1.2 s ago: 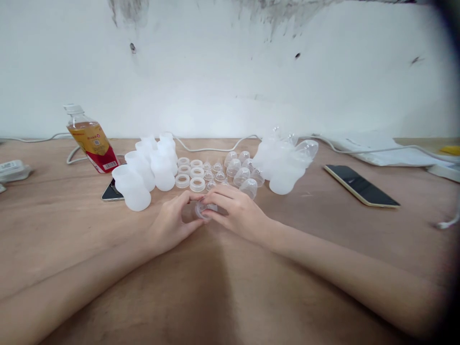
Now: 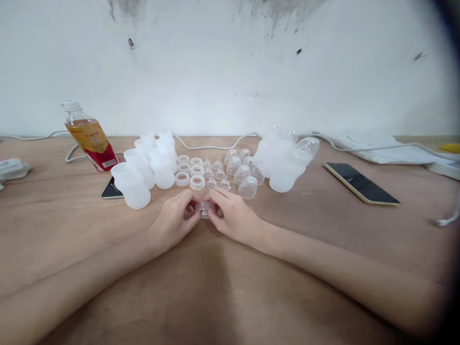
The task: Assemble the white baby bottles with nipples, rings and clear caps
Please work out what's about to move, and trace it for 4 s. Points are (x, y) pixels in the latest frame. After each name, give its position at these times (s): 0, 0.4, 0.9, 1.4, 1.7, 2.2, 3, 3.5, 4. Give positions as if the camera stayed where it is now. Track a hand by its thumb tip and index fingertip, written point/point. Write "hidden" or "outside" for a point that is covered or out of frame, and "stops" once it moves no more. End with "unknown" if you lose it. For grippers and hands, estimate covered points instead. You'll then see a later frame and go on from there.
right hand: (211, 209)/(205, 209) (209, 210)/(206, 206) (211, 213)/(214, 217) (209, 213)/(211, 216) (208, 208)/(211, 215) (206, 202)/(202, 199) (205, 203)/(198, 200) (207, 204)/(194, 197) (210, 207)/(197, 198)

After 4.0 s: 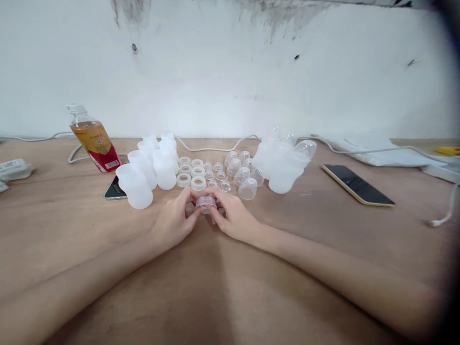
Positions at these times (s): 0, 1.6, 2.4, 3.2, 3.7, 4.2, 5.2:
translucent screw ring: (206, 202) (202, 205) (206, 197) (216, 196) (220, 195) (218, 206) (217, 201)
clear silicone nipple: (206, 207) (202, 208) (209, 189) (221, 191) (229, 195) (228, 205) (227, 201)
white baby bottle: (135, 187) (135, 187) (135, 185) (185, 194) (195, 202) (191, 208) (192, 204)
left hand: (202, 208)/(199, 203) (195, 206)/(198, 202) (144, 193)/(136, 185) (187, 205)/(183, 191) (193, 211)/(194, 189) (191, 213)/(190, 201) (193, 214)/(189, 196)
right hand: (212, 207)/(199, 199) (205, 210)/(197, 199) (212, 201)/(213, 178) (218, 203)/(218, 191) (221, 206)/(226, 190) (217, 218)/(213, 196) (217, 211)/(214, 195)

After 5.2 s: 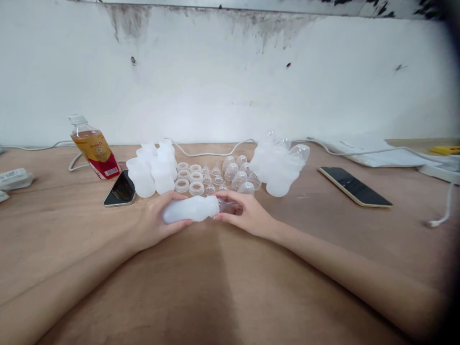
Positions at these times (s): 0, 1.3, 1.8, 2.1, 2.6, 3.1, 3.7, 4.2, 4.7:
translucent screw ring: (214, 206) (218, 211) (206, 189) (204, 187) (200, 184) (205, 193) (214, 201) stops
clear silicone nipple: (224, 206) hidden (214, 187) (213, 183) (209, 181) (214, 190) (222, 199) (223, 202) (222, 198)
white baby bottle: (189, 210) (194, 215) (182, 199) (180, 197) (177, 196) (182, 200) (190, 209) (191, 212) (189, 209)
clear dome cap: (246, 190) (246, 190) (245, 192) (234, 203) (227, 194) (227, 191) (226, 199) (227, 202) (227, 198)
left hand: (190, 220)/(186, 202) (191, 224)/(193, 206) (185, 208)/(177, 191) (181, 203)/(175, 189) (179, 202)/(174, 190) (185, 207)/(178, 194) (191, 220)/(186, 201) (192, 223)/(188, 203) (192, 217)/(186, 200)
right hand: (214, 217)/(211, 200) (214, 206)/(216, 213) (243, 189)/(245, 182) (228, 203)/(228, 195) (232, 184)/(223, 190) (230, 194)/(228, 184) (220, 211)/(218, 191) (219, 216)/(216, 192) (218, 212)/(213, 189)

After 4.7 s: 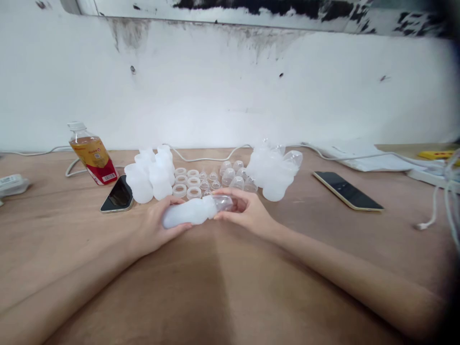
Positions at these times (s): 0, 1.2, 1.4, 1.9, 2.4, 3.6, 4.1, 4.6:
translucent screw ring: (210, 206) (304, 181) stops
clear silicone nipple: (218, 203) hidden hidden (311, 176) stops
white baby bottle: (186, 214) (291, 199) stops
clear dome cap: (223, 203) (312, 173) stops
translucent screw ring: (194, 193) (194, 193) (194, 193) (194, 193) (194, 193) (190, 205) stops
clear silicone nipple: (207, 194) (207, 194) (207, 194) (207, 194) (207, 194) (209, 218) (214, 202) (217, 200)
left hand: (189, 223)/(183, 205) (190, 219)/(193, 208) (191, 221)/(194, 208) (190, 252)/(201, 215) (190, 250)/(200, 215) (193, 211)/(194, 193) (192, 211)/(196, 195) (195, 213)/(193, 198)
right hand: (214, 217)/(210, 194) (292, 179)/(307, 167) (289, 174)/(308, 159) (207, 245)/(199, 215) (208, 244)/(199, 217) (205, 225)/(203, 214) (209, 209)/(207, 198) (211, 202)/(208, 195)

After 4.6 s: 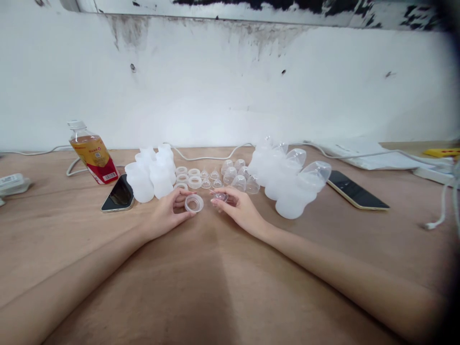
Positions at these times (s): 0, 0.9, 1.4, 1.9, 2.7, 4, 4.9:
translucent screw ring: (194, 203) (197, 209) (200, 210) (202, 207) (202, 209) stops
clear silicone nipple: (218, 199) (203, 207) (203, 208) (203, 207) (202, 206) (204, 214) (204, 217)
left hand: (196, 213)/(195, 198) (198, 217)/(196, 202) (199, 219)/(197, 203) (204, 217)/(203, 199) (199, 214)/(196, 210) stops
right hand: (213, 201)/(209, 194) (204, 215)/(194, 200) (206, 205)/(198, 196) (205, 204)/(202, 204) (207, 213)/(201, 206) (210, 213)/(197, 203) (208, 213)/(202, 209)

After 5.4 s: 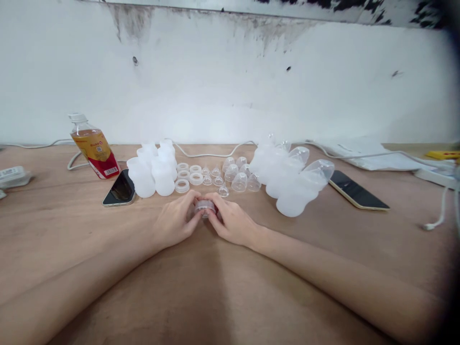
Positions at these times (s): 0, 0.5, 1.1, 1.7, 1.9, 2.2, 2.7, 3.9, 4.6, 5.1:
translucent screw ring: (205, 206) (204, 207) (203, 209) (204, 212) (203, 208) (204, 209) (202, 203) (210, 193) (213, 190) (214, 190)
clear silicone nipple: (205, 211) (204, 204) (204, 203) (205, 205) (204, 203) (205, 204) (202, 207) (214, 189) (220, 187) (221, 188)
white baby bottle: (163, 177) (163, 177) (163, 177) (163, 177) (163, 177) (163, 177) (163, 177) (161, 174) (188, 193) (189, 190)
left hand: (201, 211)/(202, 205) (197, 211)/(201, 205) (194, 211)/(200, 206) (194, 214)/(202, 209) (195, 211)/(200, 206) (197, 211)/(201, 206) (201, 206)/(199, 199) (170, 172)/(158, 151) (196, 203)/(187, 183) (198, 201)/(192, 190)
right hand: (209, 211)/(202, 203) (209, 215)/(202, 202) (209, 215)/(202, 203) (209, 215)/(202, 204) (209, 214)/(201, 201) (209, 215)/(201, 203) (208, 208)/(201, 199) (213, 192)/(206, 185) (214, 194)/(216, 185) (214, 193)/(220, 185)

